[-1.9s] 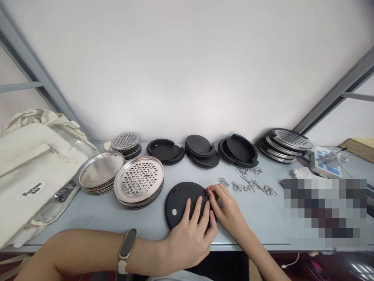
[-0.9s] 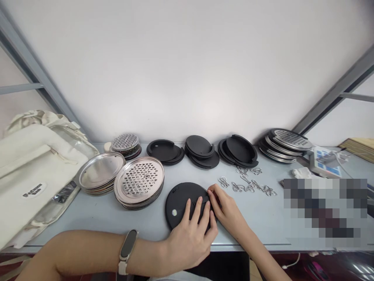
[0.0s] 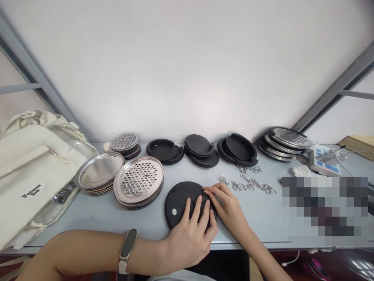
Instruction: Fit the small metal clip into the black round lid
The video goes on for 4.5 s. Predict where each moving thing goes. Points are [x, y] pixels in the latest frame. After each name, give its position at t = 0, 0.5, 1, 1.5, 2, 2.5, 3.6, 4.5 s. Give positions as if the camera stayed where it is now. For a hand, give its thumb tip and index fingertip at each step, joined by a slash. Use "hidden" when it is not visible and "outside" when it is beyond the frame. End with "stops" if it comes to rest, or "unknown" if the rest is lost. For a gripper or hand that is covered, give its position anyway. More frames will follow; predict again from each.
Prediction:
right hand: [209, 192]/[203, 190] [210, 192]/[205, 193] [211, 192]/[205, 192] [209, 192]/[206, 190] [210, 192]/[207, 195] stops

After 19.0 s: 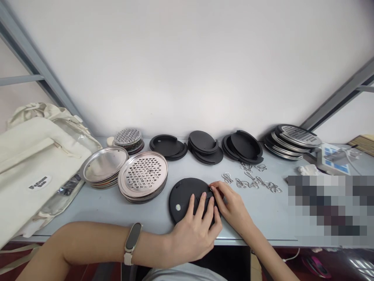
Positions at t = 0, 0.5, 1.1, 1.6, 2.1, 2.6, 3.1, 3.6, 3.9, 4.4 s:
right hand: [214, 189]/[210, 190] [214, 188]/[212, 193] [213, 187]/[215, 192] [213, 188]/[211, 191] [213, 188]/[215, 195] [213, 188]/[215, 195] [214, 188]/[217, 196] [214, 188]/[217, 196] [214, 188]/[217, 197] [214, 189]/[214, 195]

